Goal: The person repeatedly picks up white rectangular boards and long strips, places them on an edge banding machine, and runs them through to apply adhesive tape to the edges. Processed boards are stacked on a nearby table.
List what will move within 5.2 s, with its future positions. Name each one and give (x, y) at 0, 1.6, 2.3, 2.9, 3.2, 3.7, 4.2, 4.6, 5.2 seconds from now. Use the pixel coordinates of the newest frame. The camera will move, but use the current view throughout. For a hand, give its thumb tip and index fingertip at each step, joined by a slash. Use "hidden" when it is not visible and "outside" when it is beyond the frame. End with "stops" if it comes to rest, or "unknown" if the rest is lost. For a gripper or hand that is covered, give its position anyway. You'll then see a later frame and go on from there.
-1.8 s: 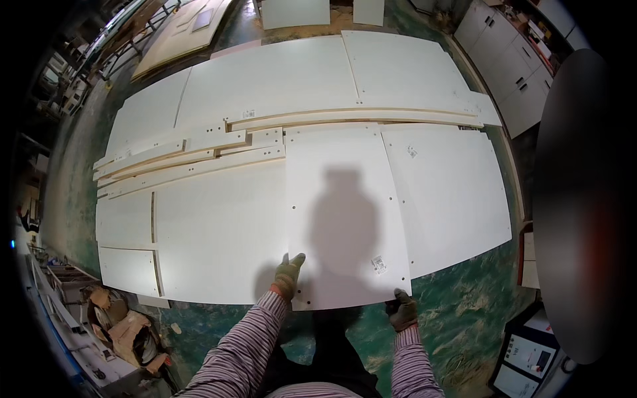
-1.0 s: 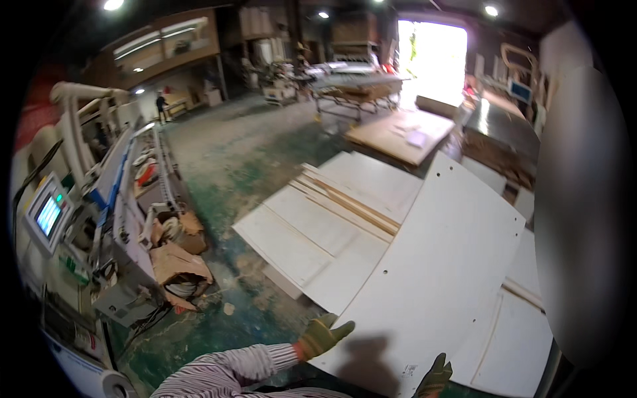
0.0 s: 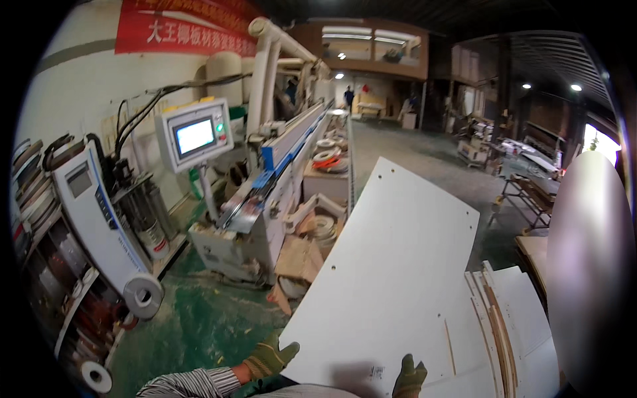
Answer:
white rectangular board with drilled holes: (383, 289) (288, 234) (275, 237) (268, 229) (266, 228) (269, 227) (269, 226) (269, 230) (273, 230)
left hand: (298, 346)/(285, 328) (256, 241)/(244, 248) (242, 243)/(233, 236) (236, 236)/(224, 223) (234, 238)/(220, 225) (239, 221)/(224, 217) stops
right hand: (409, 354)/(407, 358) (311, 266)/(315, 266) (307, 281)/(320, 282) (281, 269)/(285, 273) (278, 264)/(282, 266) (280, 260)/(286, 258) (280, 260)/(292, 255) (288, 279)/(293, 268) (292, 271)/(299, 272)

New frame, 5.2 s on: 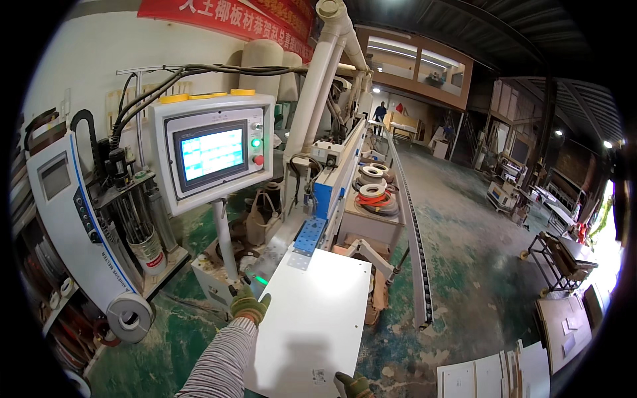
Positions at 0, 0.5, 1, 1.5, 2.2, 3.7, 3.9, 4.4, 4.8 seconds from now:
right hand: (336, 377)/(342, 373) (336, 372)/(340, 377) (333, 376)/(338, 379) (331, 376)/(330, 374) (333, 373)/(336, 374) (337, 361)/(339, 359) stops

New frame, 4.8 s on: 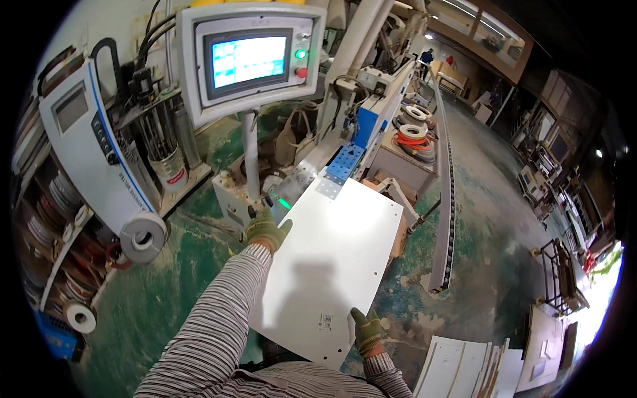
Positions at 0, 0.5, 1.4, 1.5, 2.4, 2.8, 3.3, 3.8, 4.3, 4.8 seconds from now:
white rectangular board with drilled holes: (325, 262) (328, 262) (333, 255) (334, 254) stops
left hand: (288, 224)/(265, 208) (292, 224)/(266, 207) (290, 223)/(264, 209) (288, 222)/(262, 209) (288, 220)/(263, 207) (286, 219)/(263, 207) (286, 220)/(262, 208) (284, 216)/(270, 208) stops
right hand: (353, 311)/(354, 306) (356, 309)/(361, 307) (348, 304)/(352, 301) (346, 303)/(350, 300) (340, 321)/(347, 315) (338, 319)/(345, 315) (338, 319)/(344, 314) (335, 314)/(343, 310) stops

